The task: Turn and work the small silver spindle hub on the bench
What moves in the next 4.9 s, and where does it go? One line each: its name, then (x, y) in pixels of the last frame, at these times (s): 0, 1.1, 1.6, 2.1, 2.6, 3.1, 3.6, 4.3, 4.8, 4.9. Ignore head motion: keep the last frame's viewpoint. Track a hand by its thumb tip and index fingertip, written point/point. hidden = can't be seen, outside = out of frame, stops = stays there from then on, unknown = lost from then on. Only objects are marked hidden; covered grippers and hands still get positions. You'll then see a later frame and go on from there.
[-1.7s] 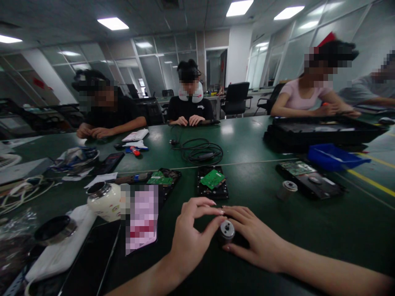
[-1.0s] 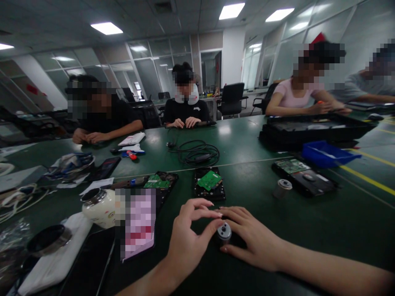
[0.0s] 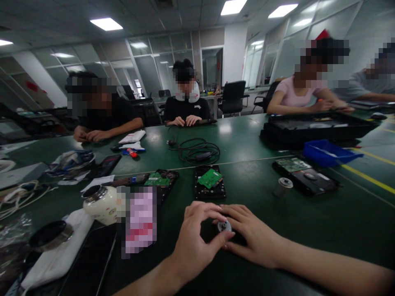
left hand: (228, 230)/(224, 220) (208, 210)/(206, 207) (222, 225)/(225, 224) (225, 235)/(233, 223) (223, 225)/(225, 222) (199, 215)/(199, 209) (199, 218)/(196, 205) (208, 214)/(207, 206) (223, 227)/(230, 232) (224, 228)/(231, 234)

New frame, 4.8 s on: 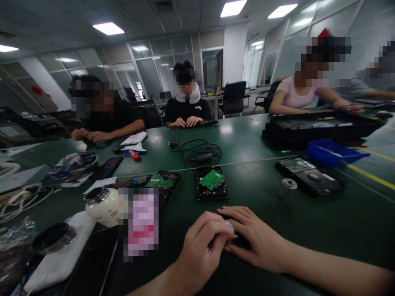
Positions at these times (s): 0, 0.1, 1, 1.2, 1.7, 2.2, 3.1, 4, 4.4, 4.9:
left hand: (226, 230)/(234, 235) (227, 230)/(235, 237) (231, 229)/(223, 221) (230, 227)/(222, 223) (226, 229)/(227, 236) (229, 227)/(224, 241) (234, 248)/(228, 242) (227, 243)/(226, 225) (227, 244)/(225, 229) (228, 244)/(229, 228)
right hand: (228, 251)/(217, 227) (229, 251)/(219, 228) (228, 252)/(220, 229) (228, 252)/(218, 226) (227, 251)/(218, 229) (227, 252)/(218, 229) (232, 254)/(217, 221) (238, 206)/(234, 204) (238, 207)/(235, 205) (230, 227)/(230, 232)

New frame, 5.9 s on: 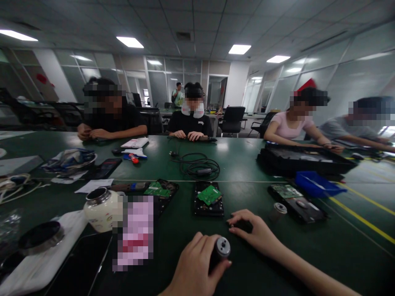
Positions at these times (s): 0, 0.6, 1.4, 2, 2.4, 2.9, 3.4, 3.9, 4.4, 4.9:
right hand: (231, 227)/(232, 224) (228, 246)/(232, 247) (225, 249)/(223, 240) (238, 230)/(235, 220) (230, 241)/(228, 238) (225, 243)/(224, 241) (231, 233)/(231, 228) (239, 231)/(237, 224) (226, 244)/(223, 239) (225, 246)/(222, 241)

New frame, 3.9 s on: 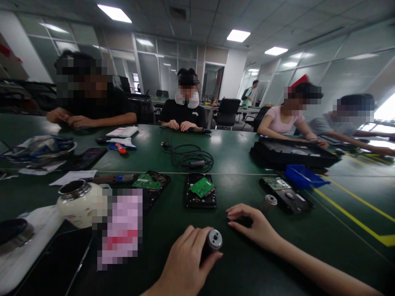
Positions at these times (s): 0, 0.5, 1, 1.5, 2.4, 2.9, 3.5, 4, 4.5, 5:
right hand: (231, 224)/(229, 217) (219, 238)/(217, 234) (218, 240)/(215, 236) (229, 221)/(227, 215) (219, 240)/(215, 242) (219, 239)/(215, 235) (228, 225)/(224, 217) (219, 240)/(214, 236) (220, 239)/(218, 235) (229, 219)/(226, 214)

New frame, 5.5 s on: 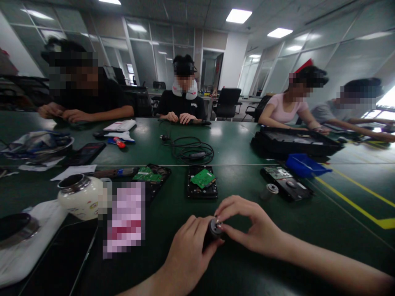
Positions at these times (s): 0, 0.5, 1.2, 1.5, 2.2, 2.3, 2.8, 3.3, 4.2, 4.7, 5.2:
right hand: (223, 228)/(218, 224) (220, 227)/(214, 223) (230, 209)/(228, 203) (221, 226)/(216, 223) (229, 202)/(227, 196) (229, 205)/(225, 199) (226, 211)/(226, 206) (219, 232)/(217, 222) (229, 205)/(226, 198) (227, 217)/(227, 213) (218, 226)/(213, 226)

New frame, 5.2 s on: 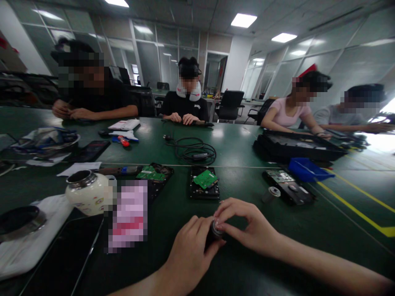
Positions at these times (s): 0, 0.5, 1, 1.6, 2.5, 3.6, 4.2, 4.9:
right hand: (221, 226)/(217, 226) (222, 229)/(219, 223) (220, 232)/(216, 228) (227, 210)/(225, 203) (221, 227)/(217, 226) (228, 202)/(225, 199) (227, 220)/(225, 220) (222, 228)/(211, 227)

